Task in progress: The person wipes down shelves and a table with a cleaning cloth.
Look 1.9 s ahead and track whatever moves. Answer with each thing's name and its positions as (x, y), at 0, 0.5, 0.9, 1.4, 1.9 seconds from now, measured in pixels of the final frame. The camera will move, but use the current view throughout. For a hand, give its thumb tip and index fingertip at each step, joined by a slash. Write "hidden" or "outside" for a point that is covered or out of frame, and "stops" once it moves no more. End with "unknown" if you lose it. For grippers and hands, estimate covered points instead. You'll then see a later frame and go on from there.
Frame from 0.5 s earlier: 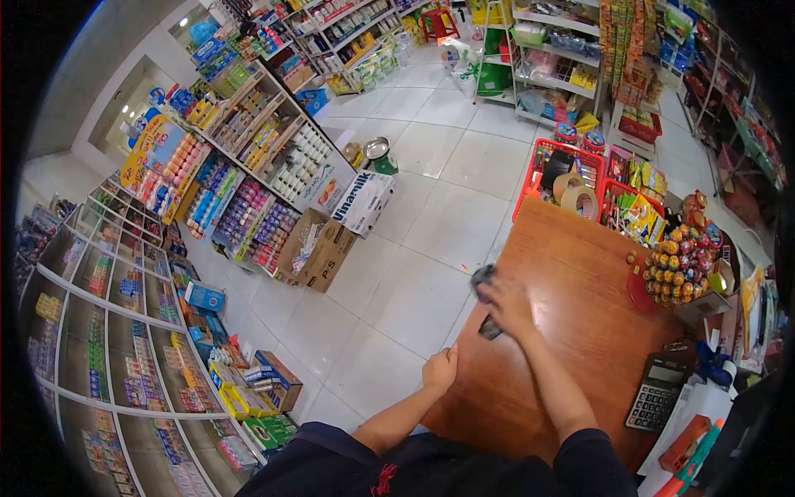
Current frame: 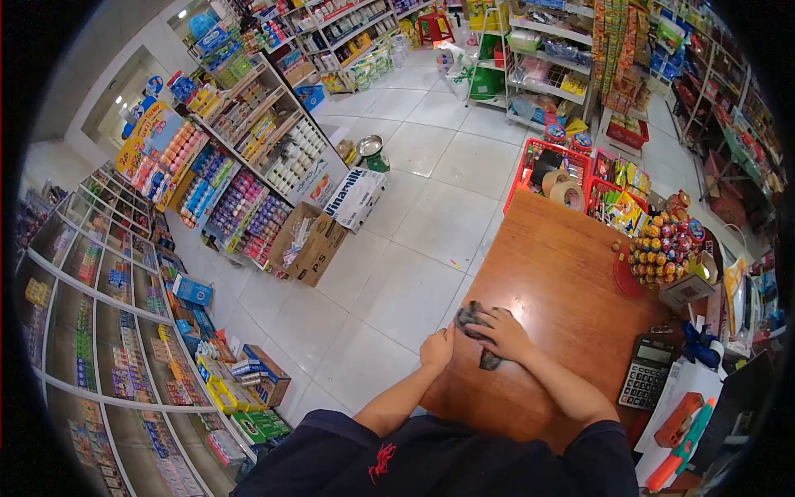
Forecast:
dark gray cleaning cloth: (478, 332) (458, 347) (520, 331) (567, 417) (501, 401)
left hand: (451, 325)/(447, 338) (445, 322)/(449, 335) (446, 318)/(462, 331) stops
right hand: (497, 324)/(485, 313) (471, 350)/(463, 333) (515, 339)/(531, 319) (565, 415)/(585, 411) (493, 406)/(512, 395)

